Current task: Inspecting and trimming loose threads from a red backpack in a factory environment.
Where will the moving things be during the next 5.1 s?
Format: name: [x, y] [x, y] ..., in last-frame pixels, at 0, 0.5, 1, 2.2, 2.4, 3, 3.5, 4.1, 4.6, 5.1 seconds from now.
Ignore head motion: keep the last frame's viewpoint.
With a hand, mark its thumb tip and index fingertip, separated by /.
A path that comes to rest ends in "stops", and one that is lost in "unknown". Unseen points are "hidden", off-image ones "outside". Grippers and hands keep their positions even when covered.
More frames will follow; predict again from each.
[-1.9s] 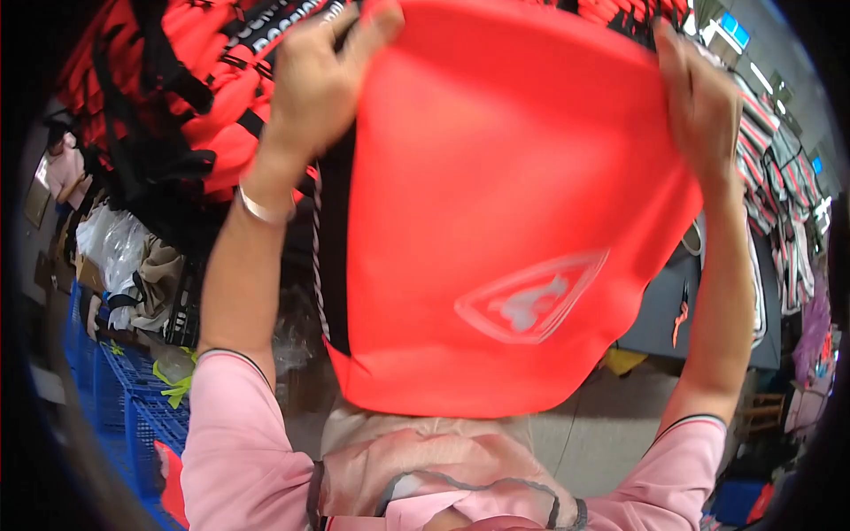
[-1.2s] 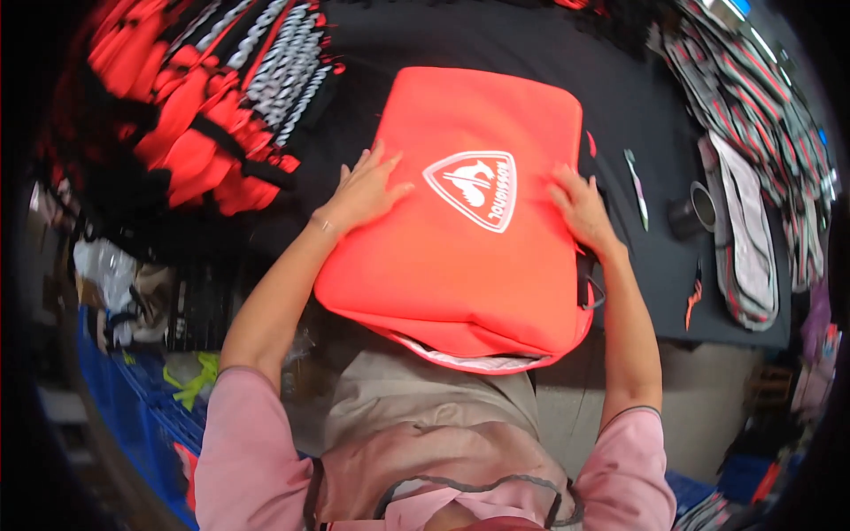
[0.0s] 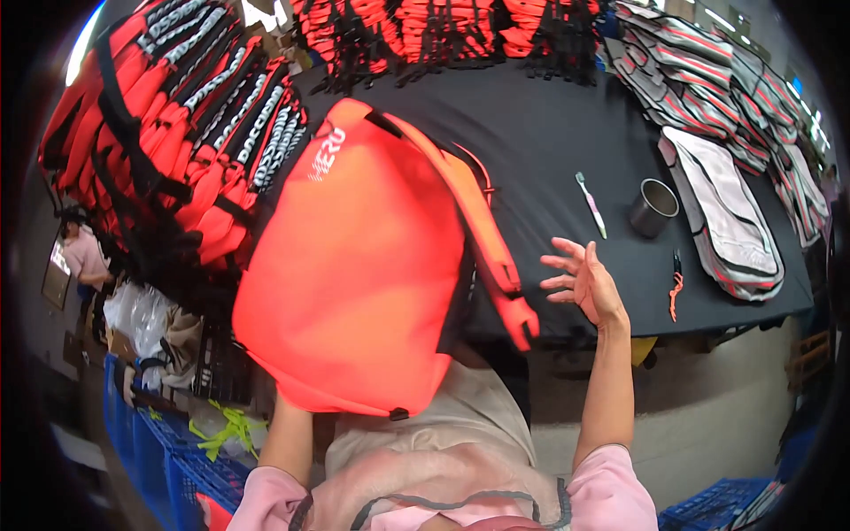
red backpack: [365, 259] [404, 295] [399, 303] [377, 286] [391, 287] [393, 323] [414, 311] [434, 313] [445, 318] [442, 313]
left hand: [336, 316]/[343, 304] [375, 420]/[373, 409] [381, 302]/[378, 290] [439, 191]/[456, 159] [433, 199]/[452, 179] [407, 357]/[399, 347] [448, 301]/[455, 281] [452, 284]/[461, 236] [465, 258]/[479, 249] [477, 266]/[477, 261]
right hand: [589, 239]/[559, 239] [490, 253]/[513, 227] [590, 156]/[594, 156] [489, 214]/[474, 180] [506, 222]/[499, 186] [468, 378]/[463, 371] [465, 223]/[479, 243] [473, 197]/[474, 212] [473, 173]/[478, 185] [465, 177]/[471, 181]

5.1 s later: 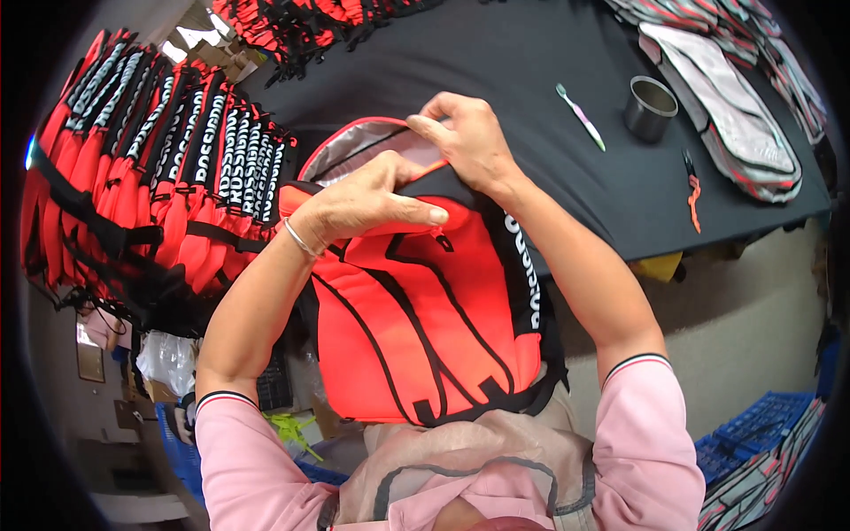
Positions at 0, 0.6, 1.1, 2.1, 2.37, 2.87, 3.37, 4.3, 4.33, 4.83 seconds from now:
red backpack: [422, 279] [388, 270] [335, 294] [337, 320] [347, 303] [353, 288] [398, 279] [419, 260] [419, 260] [421, 251]
left hand: [447, 217]/[451, 210] [292, 146]/[304, 173] [261, 172]/[303, 166] [310, 219]/[336, 227] [331, 246]/[331, 208] [289, 189]/[294, 183] [335, 219]/[330, 204] [364, 225]/[352, 194] [375, 225]/[371, 192] [419, 133]/[427, 103]
right hand: [414, 120]/[425, 123] [509, 101]/[509, 114] [312, 126]/[330, 110] [310, 152]/[345, 158] [316, 155]/[344, 149] [383, 135]/[415, 137] [490, 108]/[503, 98] [502, 218]/[491, 190] [503, 234]/[491, 206] [538, 127]/[537, 119]

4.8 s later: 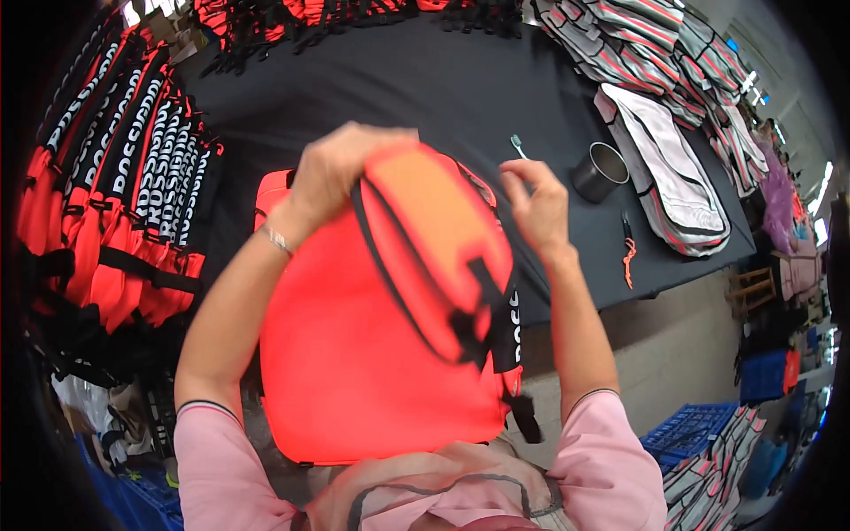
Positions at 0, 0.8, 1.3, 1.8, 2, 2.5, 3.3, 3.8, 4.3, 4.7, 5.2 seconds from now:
black thread snips with red cord: [628, 238] [628, 238] [632, 228] [471, 191] [447, 198] [466, 165] [457, 218] [421, 190] [419, 201] [440, 171] [461, 173]
left hand: [389, 170]/[408, 139] [410, 246]/[405, 203] [423, 243]/[419, 215] [424, 248]/[419, 214] [423, 252]/[419, 217] [410, 218]/[406, 206] [406, 213]/[399, 213] [404, 212]/[397, 213] [407, 211]/[399, 212] [468, 267]/[447, 275] [505, 296]/[569, 427]
right hand: [504, 179]/[505, 170] [550, 205]/[554, 195] [629, 234]/[638, 229] [460, 206]/[479, 187] [451, 212]/[464, 200] [448, 166]/[463, 170] [448, 211]/[440, 199] [429, 194]/[434, 181] [428, 202]/[431, 191] [432, 179]/[437, 170] [446, 185]/[457, 163]

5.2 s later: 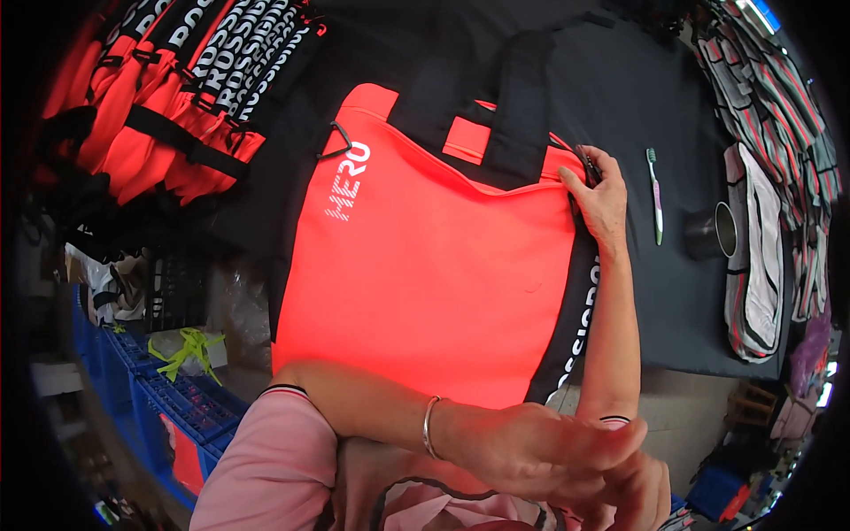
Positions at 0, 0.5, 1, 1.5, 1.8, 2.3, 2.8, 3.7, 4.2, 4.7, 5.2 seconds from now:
red backpack: [436, 265] [439, 271] [438, 271] [438, 272] [435, 271] [438, 273] [439, 270] [435, 270] [436, 269] [428, 272] [444, 281]
black thread snips with red cord: [588, 166] [587, 167] [582, 167] [583, 167] [582, 165] [581, 166] [544, 135] [516, 157] [516, 152] [583, 152] [529, 137]
left hand: [650, 404]/outside [521, 133]/[520, 132] [493, 148]/[483, 149] [476, 145]/[470, 141] [492, 145]/[488, 138] [476, 143]/[471, 140] [482, 149]/[477, 131] [485, 156]/[490, 143] [488, 152]/[487, 140] [480, 207]/[478, 201] [452, 154]/[451, 150]
right hand: [563, 169]/[582, 150] [563, 170]/[582, 153] [560, 170]/[577, 151] [559, 171]/[577, 151] [557, 168]/[576, 150] [557, 170]/[576, 149] [535, 132]/[543, 125] [514, 163]/[527, 152] [515, 160]/[530, 152] [548, 145]/[582, 133] [526, 158]/[550, 137]

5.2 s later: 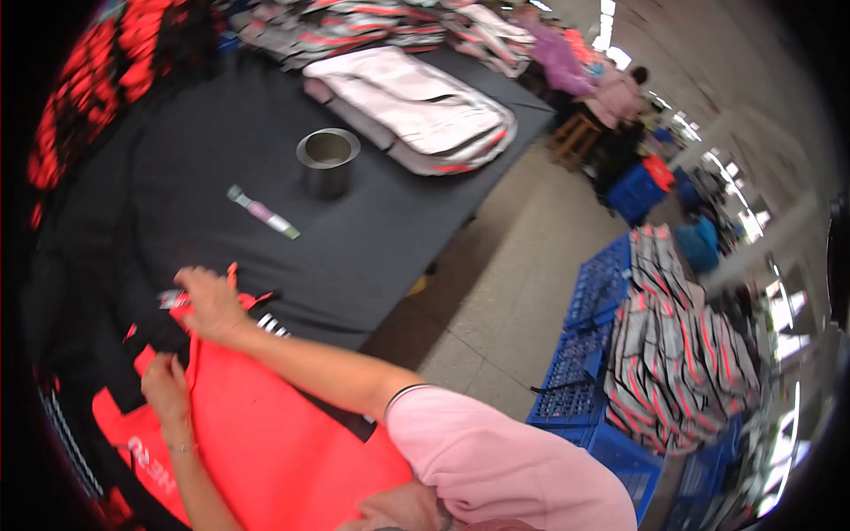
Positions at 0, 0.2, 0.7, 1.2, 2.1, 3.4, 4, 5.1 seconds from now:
red backpack: [259, 431] [270, 427] [266, 427] [264, 426] [250, 412] [252, 441] stops
black thread snips with red cord: [175, 299] [192, 287] [190, 289] [188, 290] [174, 293] [207, 280] [195, 340] [195, 300]
left hand: [170, 360]/[168, 357] [177, 347]/[176, 350] [171, 348]/[165, 346] [170, 345]/[165, 350] [158, 344]/[153, 351] [187, 351]/[180, 344] [185, 354]/[179, 356] [217, 408]/[211, 411]
right hand: [190, 310]/[182, 281] [204, 302]/[197, 269] [203, 303]/[196, 273] [200, 304]/[193, 275] [189, 308]/[185, 283] [204, 298]/[205, 273] [202, 343]/[199, 328] [190, 314]/[199, 294]

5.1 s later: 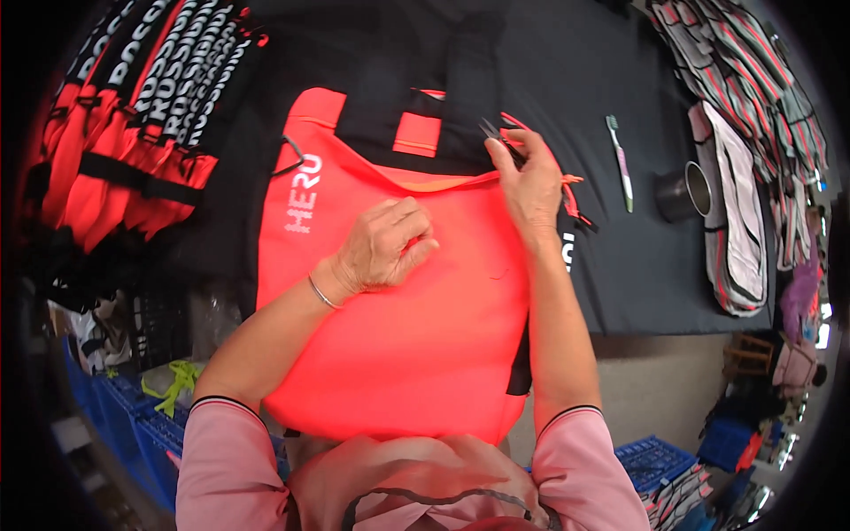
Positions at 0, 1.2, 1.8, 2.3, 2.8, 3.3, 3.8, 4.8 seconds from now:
red backpack: [402, 272] [389, 272] [388, 260] [379, 262] [383, 262] [382, 262] [385, 262] [373, 265]
black thread snips with red cord: [502, 142] [477, 171] [413, 131] [405, 129] [410, 131] [409, 127] [412, 127] [460, 113]
left hand: [430, 233]/[421, 229] [358, 132]/[335, 89] [377, 107]/[370, 120] [375, 109]/[360, 127] [379, 112]/[366, 127] [379, 108]/[359, 125] [379, 106]/[361, 121] [331, 191]/[333, 164]
right hand: [489, 146]/[507, 143] [480, 185]/[487, 168] [406, 140]/[429, 127] [406, 137]/[424, 124] [409, 137]/[429, 130] [411, 133]/[426, 120] [408, 135]/[428, 129] [440, 111]/[449, 114]

